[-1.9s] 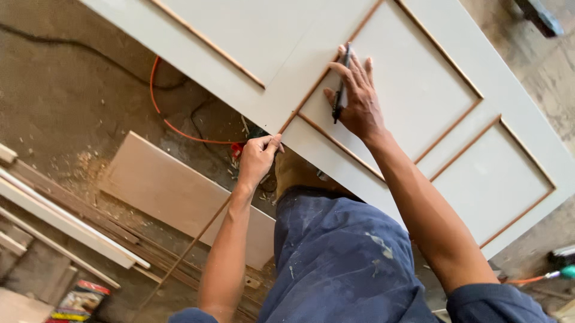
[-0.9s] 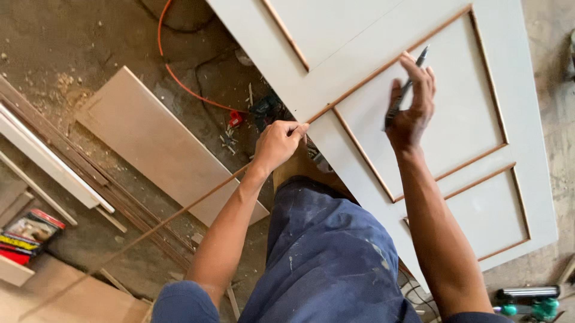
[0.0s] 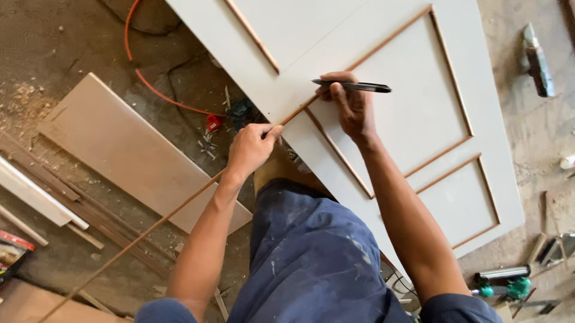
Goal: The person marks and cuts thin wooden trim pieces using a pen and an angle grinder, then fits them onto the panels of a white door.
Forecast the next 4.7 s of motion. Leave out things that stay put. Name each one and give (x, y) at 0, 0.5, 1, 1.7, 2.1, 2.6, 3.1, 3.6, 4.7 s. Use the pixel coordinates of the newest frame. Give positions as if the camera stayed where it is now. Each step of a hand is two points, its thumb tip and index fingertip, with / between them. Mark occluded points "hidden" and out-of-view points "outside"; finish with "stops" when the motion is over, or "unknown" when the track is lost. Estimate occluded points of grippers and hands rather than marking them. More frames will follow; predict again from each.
long thin wooden trim strip: (225, 172) (222, 173) (220, 174) (221, 174) (220, 174) (221, 173) (222, 173) (220, 174) (212, 314)
black pen: (352, 86) (354, 86) (339, 77) (341, 76) (341, 76) (341, 77) (342, 75) (340, 74) (377, 78)
left hand: (280, 128)/(281, 143) (280, 128)/(281, 142) (278, 129)/(280, 147) (278, 129)/(280, 147) (278, 129)/(280, 148) (277, 128)/(279, 146) (279, 128)/(280, 146) (278, 128)/(279, 148) (319, 260)/(311, 260)
right hand: (334, 83)/(323, 79) (315, 92)/(318, 84) (301, 96)/(306, 96) (302, 97)/(307, 98) (302, 97)/(308, 97) (302, 98)/(307, 99) (304, 96)/(309, 98) (302, 97)/(309, 99) (390, 213)/(386, 214)

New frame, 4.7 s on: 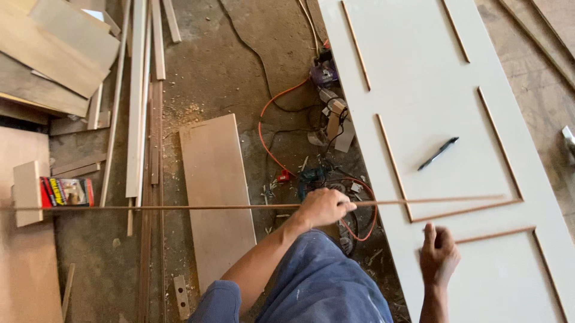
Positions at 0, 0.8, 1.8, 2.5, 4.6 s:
long thin wooden trim strip: (247, 206) (373, 295) outside outside outside
left hand: (354, 207)/(344, 214) (383, 313)/(362, 297) outside outside outside
right hand: (430, 225)/(426, 234) outside outside outside outside

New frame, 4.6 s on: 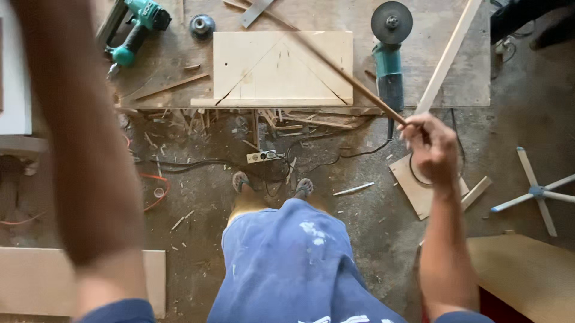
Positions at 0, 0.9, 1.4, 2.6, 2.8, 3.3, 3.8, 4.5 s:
long thin wooden trim strip: (314, 51) (300, 35) (303, 62) (311, 91) (300, 91) (259, 81) (248, 83) (317, 84)
teal angle grinder: (389, 61) (385, 59) (378, 162) (360, 206) (334, 196) (204, 182) (176, 186) (253, 201)
left hand: outside (126, 44)/(131, 43) (179, 58)/(186, 58) (191, 96)/(187, 98) (191, 93)/(188, 94) (188, 98)/(185, 101) (185, 95)/(186, 99) (240, 96)/(240, 94)
right hand: (404, 126)/(401, 130) (369, 84)/(393, 71) (369, 181)/(375, 169) (350, 226)/(353, 216) (328, 217)/(330, 207) (211, 210)/(223, 201) (187, 214)/(201, 208) (248, 223)/(265, 216)

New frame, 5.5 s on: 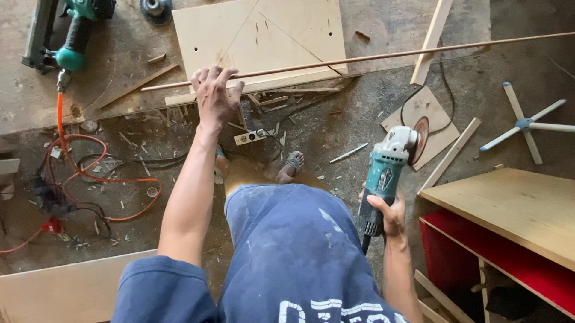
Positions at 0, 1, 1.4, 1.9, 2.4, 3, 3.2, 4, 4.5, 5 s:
long thin wooden trim strip: (377, 57) (374, 60) (351, 61) (365, 57) (358, 56) (365, 51) stops
teal angle grinder: (386, 175) (383, 176) (389, 172) (388, 165) (389, 172) (373, 131) (366, 118) (358, 154) (365, 112) (415, 51)
left hand: (243, 82)/(238, 74) (197, 89)/(197, 85) (194, 92)/(187, 81) (192, 87)/(193, 84) (168, 97)/(170, 70) (357, 186)/(350, 175) (377, 194)/(356, 177) (329, 220)/(332, 196) (347, 181)/(336, 164) (411, 125)/(396, 112)
right hand: (367, 198)/(369, 183) (363, 200)/(371, 184) (368, 195)/(377, 177) (364, 190)/(376, 170) (372, 194)/(374, 174) (353, 154)/(367, 138) (347, 138)/(353, 125) (379, 161)/(347, 137) (391, 113)/(350, 99) (439, 40)/(396, 54)

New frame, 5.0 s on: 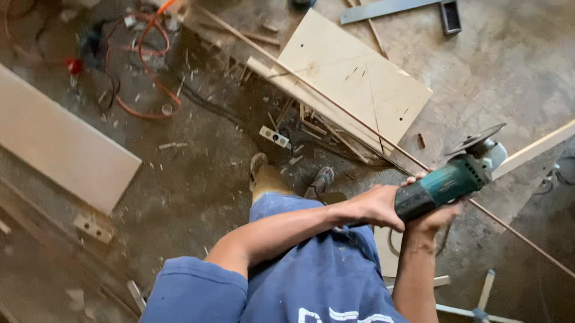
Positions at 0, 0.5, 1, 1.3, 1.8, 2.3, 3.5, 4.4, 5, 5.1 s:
long thin wooden trim strip: (386, 141) (386, 141) (392, 148) (407, 163) (463, 191) (453, 181) (446, 186) (473, 203) (468, 201) (465, 198)
teal angle grinder: (447, 182) (441, 194) (438, 263) (440, 282) (484, 266) (489, 228) (469, 211) (453, 192) (442, 187) (438, 186)
left hand: (401, 229)/(398, 212) (366, 223)/(386, 189) (252, 55)/(262, 45) (266, 58)/(269, 56) (333, 104)/(335, 103) (362, 126)/(360, 123) (366, 131)/(363, 129) (363, 124)/(363, 126) (365, 127)/(365, 127) (368, 131)/(361, 131)
right hand: (469, 190)/(432, 173) (428, 196)/(421, 188) (428, 265)/(427, 250) (428, 284)/(426, 269) (469, 267)/(458, 252) (476, 238)/(467, 226) (453, 222)/(452, 208) (442, 205)/(436, 194) (432, 200)/(429, 191) (427, 197)/(425, 192)

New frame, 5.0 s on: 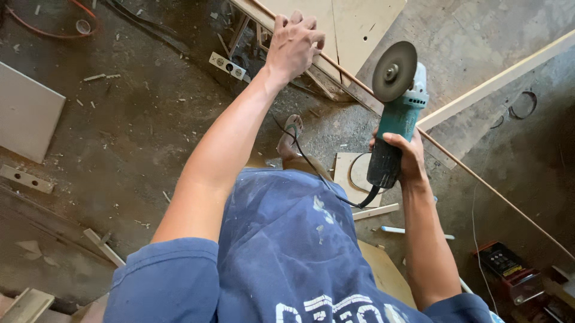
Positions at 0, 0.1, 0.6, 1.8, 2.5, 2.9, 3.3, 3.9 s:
long thin wooden trim strip: (424, 135) (421, 133) (414, 127) (409, 125) stops
teal angle grinder: (398, 121) (394, 120) (381, 116) (375, 110) stops
left hand: (319, 46)/(318, 45) (322, 50)/(313, 50) (314, 53)/(308, 56) (310, 49)/(307, 57) stops
right hand: (385, 136)/(384, 126) (380, 133)/(379, 127) (369, 130)/(372, 123) (365, 127)/(370, 112) stops

